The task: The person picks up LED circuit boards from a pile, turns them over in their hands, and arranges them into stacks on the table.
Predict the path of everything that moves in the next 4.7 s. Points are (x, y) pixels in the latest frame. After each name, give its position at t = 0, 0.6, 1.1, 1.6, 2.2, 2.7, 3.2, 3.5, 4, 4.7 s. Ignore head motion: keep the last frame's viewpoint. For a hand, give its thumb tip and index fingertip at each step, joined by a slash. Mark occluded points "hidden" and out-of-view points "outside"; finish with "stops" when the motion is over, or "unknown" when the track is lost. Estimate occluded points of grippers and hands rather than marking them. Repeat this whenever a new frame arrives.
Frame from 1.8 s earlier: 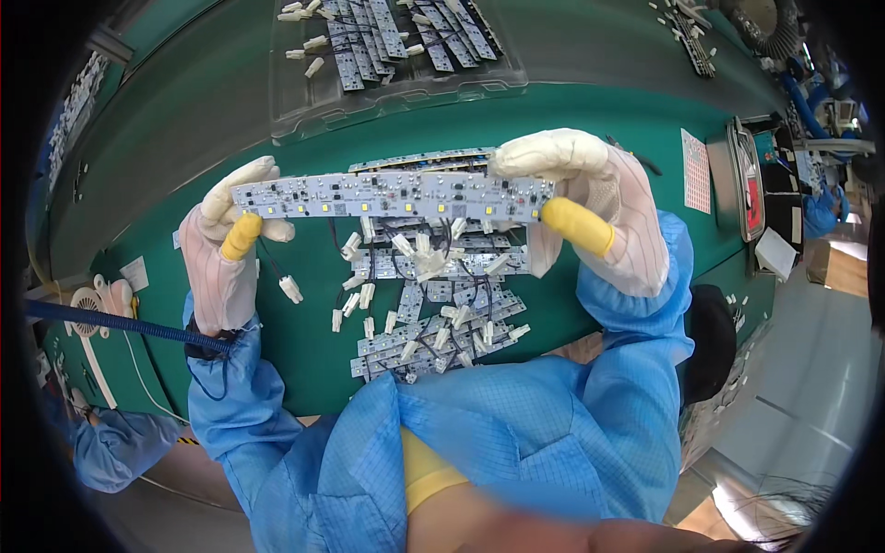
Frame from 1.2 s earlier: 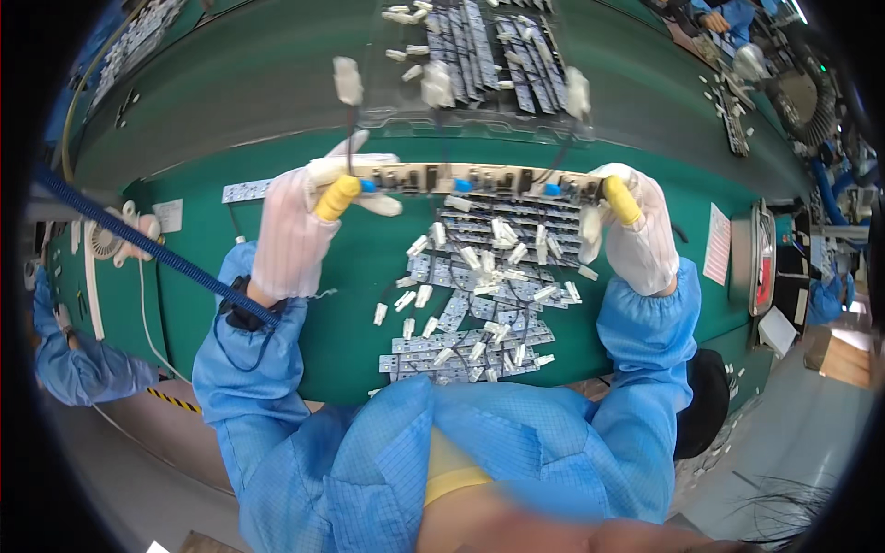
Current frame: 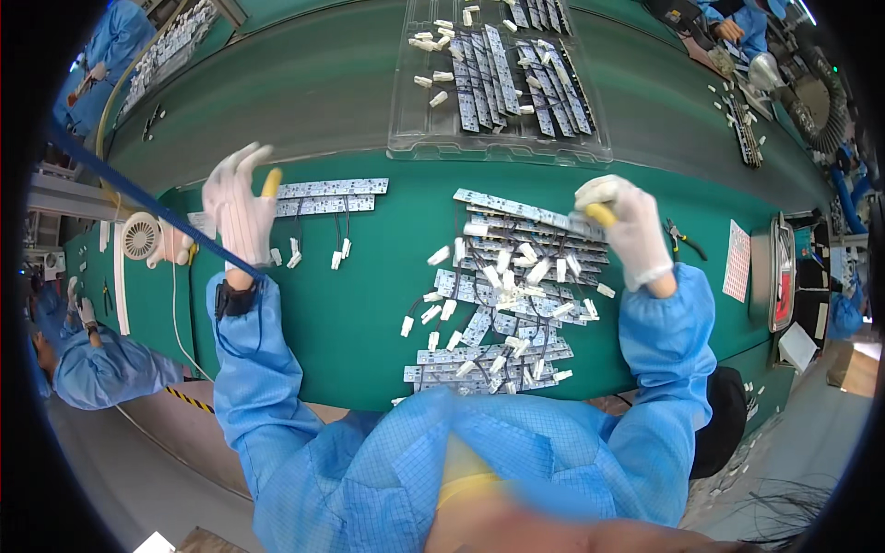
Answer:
long white LED circuit board: (528, 212) (509, 202) (468, 232) (480, 228) (550, 232) (524, 225) (481, 221) (490, 219) (503, 223) (514, 219)
left hand: (272, 176)/(267, 154) (409, 217)/(413, 158) (440, 283)/(438, 215) (420, 267)/(414, 201) (397, 218)/(396, 173) (407, 247)/(393, 185) (405, 227)/(396, 168) (404, 248)/(396, 183) (400, 202)/(400, 158) (393, 223)/(385, 164)
right hand: (586, 208)/(583, 202) (602, 227)/(584, 221) (675, 210)/(627, 165) (658, 251)/(626, 198) (649, 265)/(606, 221) (657, 252)/(612, 202) (640, 254)/(608, 204) (630, 220)/(603, 195) (641, 268)/(598, 214) (664, 258)/(604, 193)

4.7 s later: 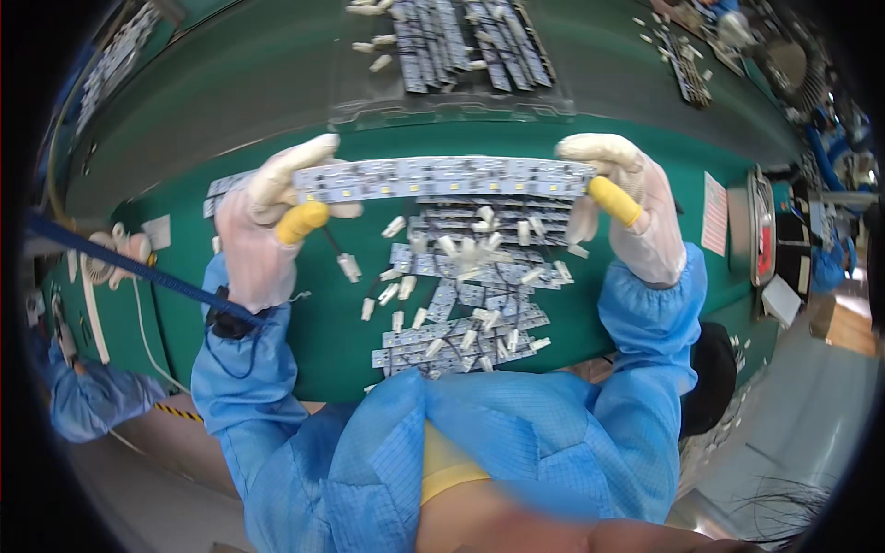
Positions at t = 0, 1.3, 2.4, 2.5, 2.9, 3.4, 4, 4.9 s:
long white LED circuit board: (442, 176) (456, 165) (237, 171) stops
long white LED circuit board: hidden hidden (449, 209) (467, 199) (441, 192) (465, 188) (460, 192) (455, 182)
left hand: (326, 201)/(317, 138) (307, 177)/(332, 151) (345, 199)/(414, 184) (359, 227)/(406, 188) (347, 206)/(381, 178) (371, 250)/(357, 177) (341, 235)/(332, 165) (335, 215)/(327, 159)
right hand: (641, 210)/(565, 143) (627, 171)/(558, 164) (543, 208)/(549, 171) (532, 202)/(551, 137) (572, 181)/(576, 109) (623, 190)/(578, 136) (600, 197)/(578, 160) (633, 199)/(573, 147)

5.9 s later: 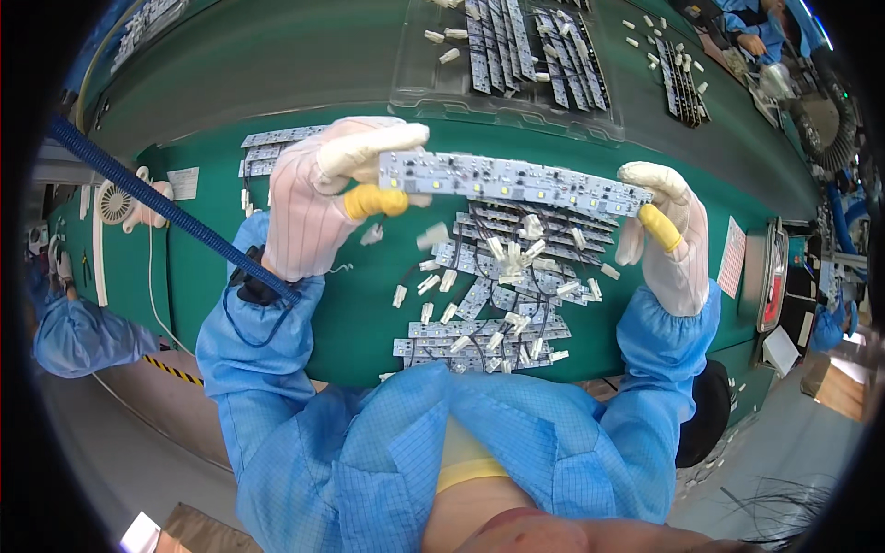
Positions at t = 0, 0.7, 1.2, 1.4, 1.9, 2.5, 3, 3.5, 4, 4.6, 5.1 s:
long white LED circuit board: (517, 180) (524, 182) (521, 179) (518, 188) (524, 176) (520, 162) (316, 120) hidden hidden hidden hidden
bunch of LED circuit boards: (679, 83) (679, 83) (679, 83) (679, 83) (679, 83) (679, 83) (679, 83) (679, 83) (686, 29) (698, 97) (521, 189)
left hand: (413, 205)/(414, 137) (401, 180)/(403, 122) (403, 150)/(397, 109) (397, 142)/(388, 106) (389, 160)/(408, 147) (374, 138)/(404, 127) (253, 135)/(261, 104) (239, 55)/(228, 33) (432, 152)/(462, 123) (508, 309)/(534, 266) (482, 302)/(503, 256)
right hand: (656, 209)/(623, 169) (667, 237)/(627, 182) (670, 252)/(611, 185) (665, 255)/(605, 186) (694, 233)/(622, 185) (669, 213)/(611, 176) (610, 208)/(585, 164) (667, 80)/(670, 84) (617, 49)/(644, 40) (669, 71)/(656, 64) (541, 203)/(512, 142)

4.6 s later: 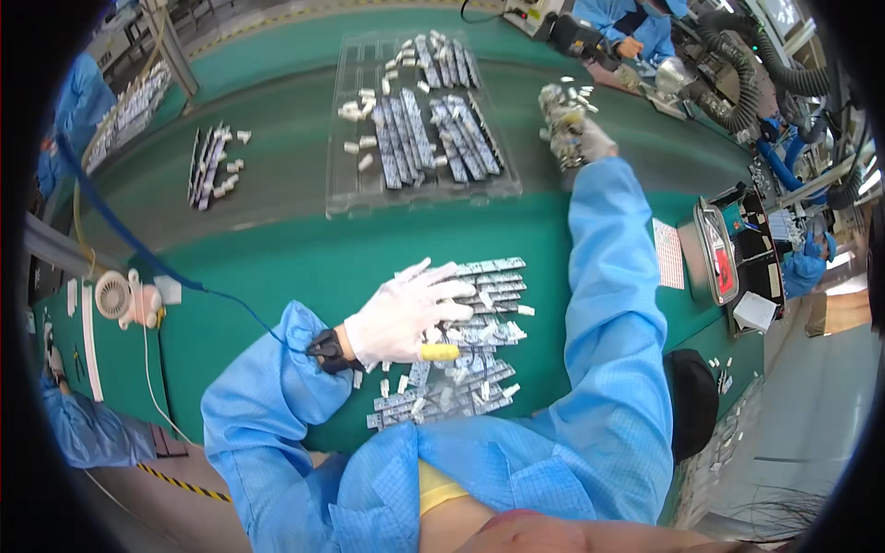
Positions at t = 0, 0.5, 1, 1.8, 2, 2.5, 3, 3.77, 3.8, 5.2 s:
bunch of LED circuit boards: (564, 127) (428, 244) (442, 240) (443, 257) stops
short white LED circuit board: hidden hidden hidden (432, 348) (433, 337) (437, 328) (438, 337) (435, 333) (436, 333) (425, 334)
left hand: (454, 352)/(468, 313) (422, 343)/(428, 304) (426, 334)/(423, 292) (420, 319)/(408, 277) (419, 330)/(384, 267) (429, 361)/(408, 308) (428, 368)/(414, 315) (424, 363)/(408, 309) (423, 362)/(406, 308) (408, 343)/(402, 307)
right hand: (557, 113)/(546, 111) (463, 261)/(427, 218) (480, 218)/(472, 205) (447, 327)/(436, 297) (447, 336)/(434, 298) (469, 328)/(459, 288) (474, 341)/(461, 298) (469, 351)/(450, 303) (469, 350)/(450, 302) (457, 352)/(439, 305)

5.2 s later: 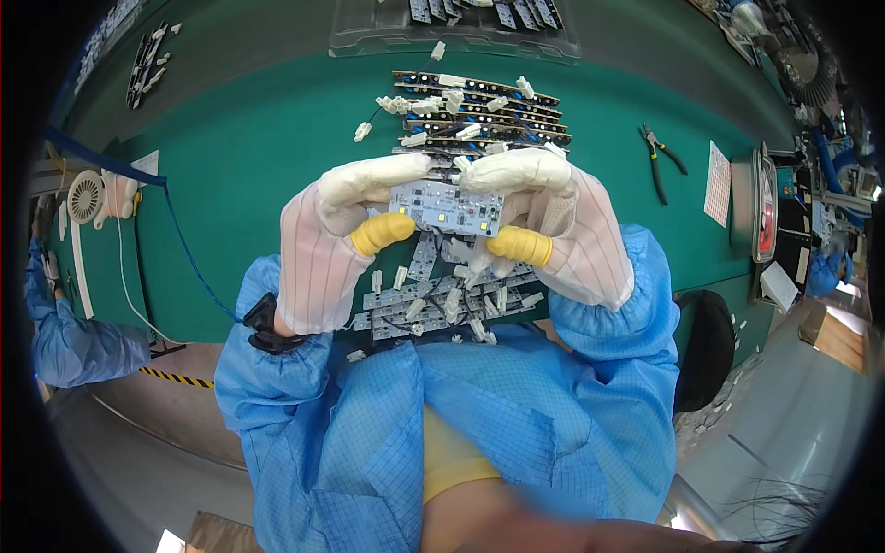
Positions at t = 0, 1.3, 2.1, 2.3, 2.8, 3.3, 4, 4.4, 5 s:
short white LED circuit board: (445, 209) (171, 29) stops
long white LED circuit board: hidden (457, 176) (464, 195) (459, 195) (443, 195) (433, 186) (441, 171) (445, 179) (433, 179)
left hand: (418, 220)/(415, 168) (362, 192)/(392, 157) (362, 250)/(344, 170) (343, 239)/(328, 170) (310, 219)/(300, 151) (310, 215)/(300, 146) (332, 189)/(310, 129) (342, 243)/(324, 154) (321, 162)/(306, 117)
right hand: (489, 242)/(472, 170) (558, 188)/(580, 112) (646, 185)/(598, 136) (641, 197)/(592, 141) (601, 209)/(572, 155) (620, 209)/(565, 148) (599, 198)/(570, 146) (598, 160)/(569, 122) (622, 239)/(551, 152)

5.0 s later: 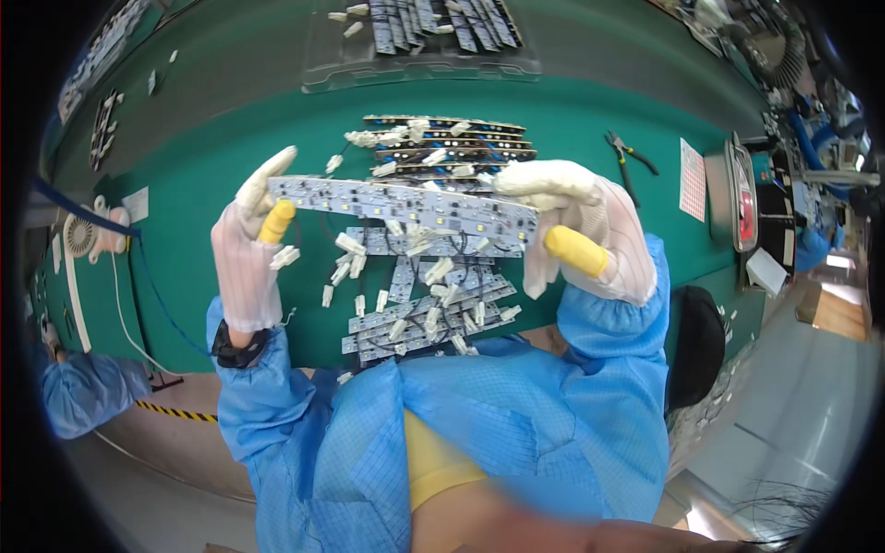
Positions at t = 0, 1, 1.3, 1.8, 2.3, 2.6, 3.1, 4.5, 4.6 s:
long white LED circuit board: (404, 206) (408, 190) (302, 162) (242, 171) stops
long white LED circuit board: hidden hidden hidden (459, 46) (430, 210) (438, 211) (421, 217) (409, 217) (405, 216)
left hand: (301, 197)/(286, 155) (265, 211)/(292, 181) (211, 184)/(221, 165) (188, 193)/(229, 153) (363, 257)/(350, 187) (364, 277)/(337, 208) (339, 273)/(315, 207) (287, 250)/(271, 194) (298, 254)/(276, 202)
right hand: (574, 244)/(509, 171) (567, 177)/(515, 170) (517, 151)/(506, 109) (550, 111)/(541, 96) (551, 174)/(535, 142) (571, 173)/(547, 146) (595, 190)/(550, 149) (601, 225)/(524, 165) (584, 214)/(526, 160)

